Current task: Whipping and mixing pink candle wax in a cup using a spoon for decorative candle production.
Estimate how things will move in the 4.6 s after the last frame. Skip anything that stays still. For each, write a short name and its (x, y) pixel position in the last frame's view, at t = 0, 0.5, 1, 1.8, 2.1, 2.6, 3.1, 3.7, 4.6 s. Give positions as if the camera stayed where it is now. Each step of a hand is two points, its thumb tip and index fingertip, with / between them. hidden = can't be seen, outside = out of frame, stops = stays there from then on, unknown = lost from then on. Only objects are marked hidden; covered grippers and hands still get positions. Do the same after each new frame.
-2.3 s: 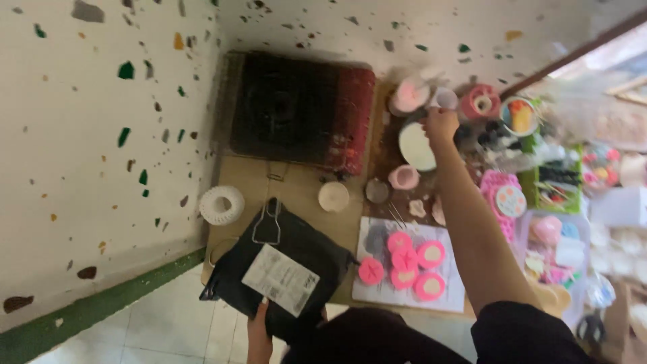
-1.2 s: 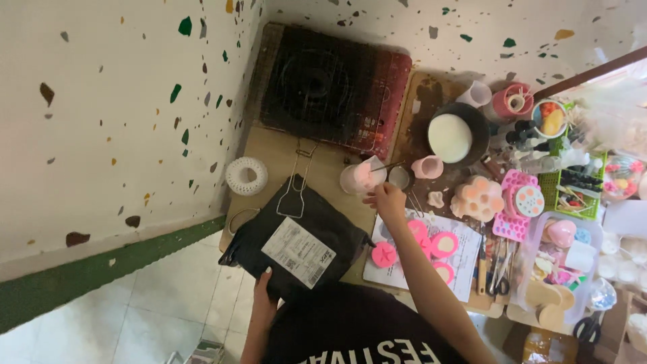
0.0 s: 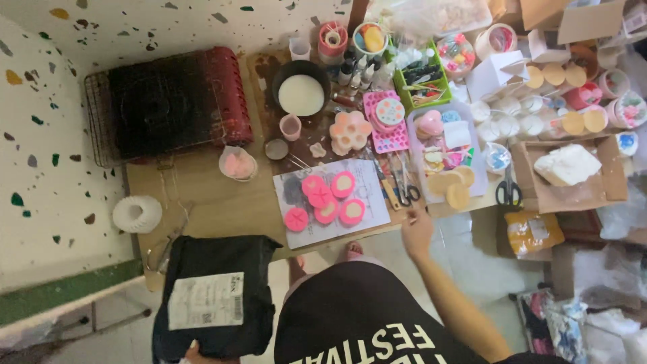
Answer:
black parcel with white label: (215, 297) (256, 293) (275, 292) (207, 269) (207, 270) (215, 271) (168, 269) (168, 259) (168, 259)
translucent cup of pink wax: (238, 164) (238, 164) (238, 164) (238, 164) (238, 164) (238, 164) (224, 172) (233, 183) (222, 190)
thin metal spoon: (241, 160) (241, 160) (241, 160) (241, 160) (241, 160) (241, 160) (230, 160) (235, 171) (229, 165)
left hand: (194, 339)/(200, 322) (209, 354)/(219, 330) (226, 292)/(245, 284) (202, 306)/(219, 299) (193, 300)/(213, 295) (192, 299)/(197, 302) (228, 249)/(214, 240) (253, 187)/(232, 170) (242, 196)/(213, 179)
right hand: (406, 214)/(407, 215) (352, 238)/(330, 234) (318, 261)/(314, 241) (252, 248)/(255, 233) (259, 256)/(267, 240) (281, 234)/(278, 226) (235, 154)/(239, 151) (255, 159)/(255, 169) (240, 201)/(245, 189)

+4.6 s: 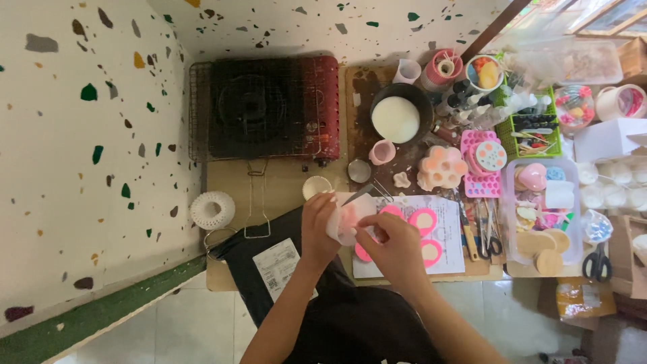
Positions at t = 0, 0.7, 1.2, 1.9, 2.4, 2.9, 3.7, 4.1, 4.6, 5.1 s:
translucent cup of pink wax: (350, 218) (344, 218) (334, 209) (319, 214) (353, 249) (355, 249) (360, 264) (365, 279) (367, 255) (361, 269)
thin metal spoon: (359, 193) (359, 200) (338, 190) (348, 214) (357, 236) (369, 245) (368, 267) (381, 269) (389, 276) (398, 283)
pink wax chunk: hidden hidden (362, 203) (364, 179) stops
left hand: (353, 222)/(335, 202) (345, 220)/(337, 203) (334, 219)/(319, 199) (334, 230)/(315, 205) (326, 218)/(353, 212) (325, 211)/(358, 213) (339, 232)/(363, 222) (348, 240)/(375, 244) (349, 231)/(370, 232) (330, 230)/(361, 235)
right hand: (359, 230)/(364, 219) (353, 225)/(360, 212) (374, 207)/(373, 212) (368, 222)/(369, 196) (343, 252)/(361, 218) (344, 252)/(360, 226) (380, 263)/(379, 253) (390, 255)/(392, 255) (393, 264)/(388, 264) (424, 256)/(419, 256)

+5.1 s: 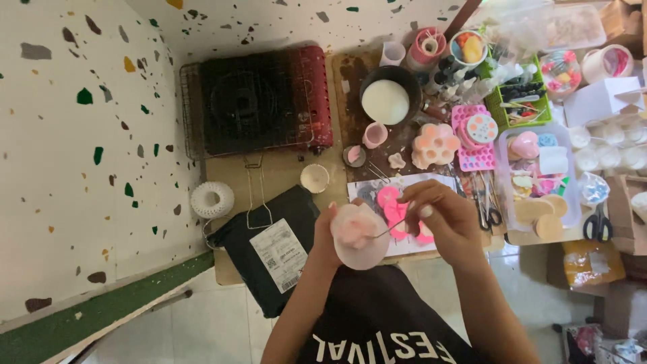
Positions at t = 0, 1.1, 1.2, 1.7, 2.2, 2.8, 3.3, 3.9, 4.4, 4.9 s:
translucent cup of pink wax: (359, 236) (334, 205) (359, 214) (385, 180) (373, 162) (366, 158) (365, 155) (389, 160) (411, 208) (397, 236)
left hand: (328, 206)/(359, 209) (324, 199)/(343, 194) (341, 203)/(358, 198) (353, 214)/(366, 212) (341, 225)/(349, 220) (336, 219)/(343, 216) (334, 212)/(343, 211) (339, 208)/(348, 205) (386, 225)/(364, 181) (390, 224)/(380, 191)
right hand: (416, 213)/(411, 213) (430, 220)/(444, 207) (385, 230)/(410, 195) (384, 203)/(399, 174) (379, 181)/(386, 150) (369, 172)/(380, 144) (368, 170)/(378, 141) (402, 170)/(411, 153) (416, 183)/(385, 178) (398, 207)/(386, 194)

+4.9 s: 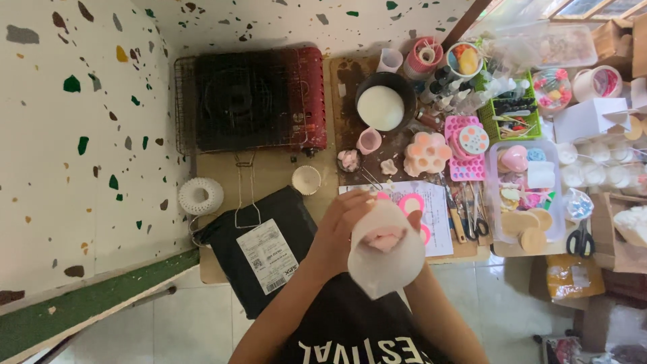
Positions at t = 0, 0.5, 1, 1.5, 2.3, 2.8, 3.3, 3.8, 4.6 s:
translucent cup of pink wax: (385, 248) (363, 236) (341, 221) (311, 218) (245, 262) (228, 285) (214, 300) (221, 292) (216, 301)
small metal pan with wire handle: (349, 161) (349, 161) (349, 161) (349, 161) (345, 167) (233, 115) (216, 110) stops
small white cup: (306, 180) (306, 180) (306, 180) (306, 180) (306, 180) (306, 180) (288, 186) (296, 185) (306, 200)
left hand: (378, 237)/(370, 204) (353, 232)/(338, 203) (332, 223)/(322, 205) (316, 228)/(291, 217) (265, 259)/(235, 254) (250, 278)/(216, 276) (238, 289)/(203, 298) (245, 285)/(209, 293) (242, 292)/(203, 299)
right hand: (387, 219)/(375, 204) (414, 244)/(417, 221) (346, 236)/(351, 212) (376, 171)/(376, 176) (370, 192)/(373, 195) (250, 142)/(252, 146) (299, 162)/(295, 167) (300, 197)/(312, 168) (311, 156)/(311, 158)

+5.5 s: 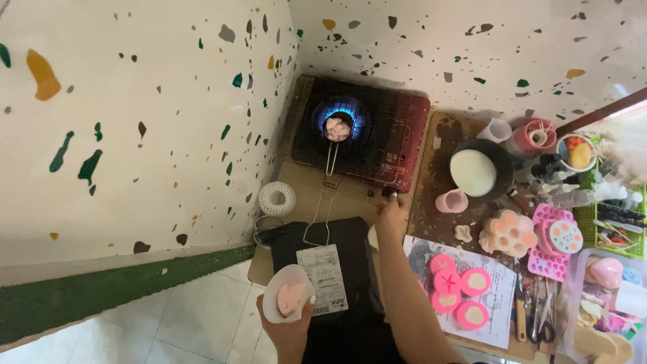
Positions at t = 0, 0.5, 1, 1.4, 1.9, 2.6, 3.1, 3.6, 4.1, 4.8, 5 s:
translucent cup of pink wax: (288, 294) (289, 289) (281, 291) (288, 271) (464, 306) (440, 271) (393, 269) (394, 274) (400, 264) (399, 266) (380, 271)
left hand: (309, 298)/(278, 290) (309, 295)/(276, 286) (304, 295)/(270, 287) (317, 287)/(291, 266) (464, 305)/(455, 250) (460, 286)/(458, 255) (398, 251)/(421, 249) (398, 258)/(422, 255) (392, 254)/(413, 247) (387, 255)/(402, 250) (368, 261)/(382, 256)
right hand: (393, 194)/(393, 195) (339, 189)/(332, 195) (328, 166)/(321, 166) (338, 192)/(333, 195) (440, 310)/(483, 270) (509, 321)/(512, 317) (506, 305)/(509, 306) (509, 310)/(514, 309) (499, 311)/(505, 311) (484, 269)/(485, 268) (465, 243)/(471, 250)

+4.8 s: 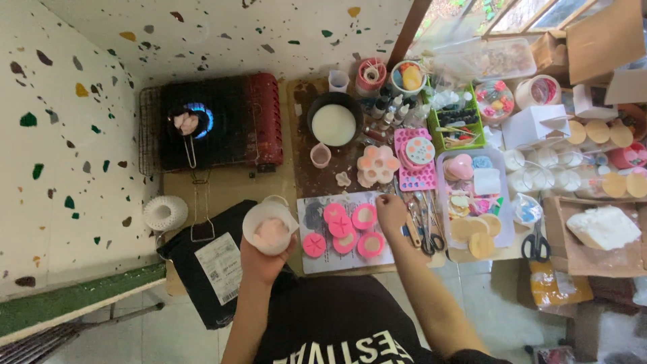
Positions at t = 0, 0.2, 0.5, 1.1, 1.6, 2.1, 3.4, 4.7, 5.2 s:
translucent cup of pink wax: (270, 229) (258, 240) (233, 247) (231, 225) (220, 230) (326, 206) (567, 227) (428, 306) (377, 238)
crumpled white tissue: (365, 180) (365, 180) (362, 180) (359, 189) (363, 176) (520, 240) hidden hidden hidden
left hand: (254, 224)/(268, 214) (243, 236)/(256, 226) (220, 242)/(241, 230) (217, 219)/(238, 210) (214, 223)/(235, 217) (321, 195)/(343, 200) (569, 218)/(584, 209) (415, 297)/(414, 274) (338, 238)/(358, 221)
right hand: (378, 198)/(381, 197) (359, 182)/(369, 186) (365, 183)/(371, 186) (360, 195)/(369, 191) (367, 179)/(373, 180) (496, 237)/(490, 235) outside (417, 202)/(422, 194) (430, 202)/(440, 205)

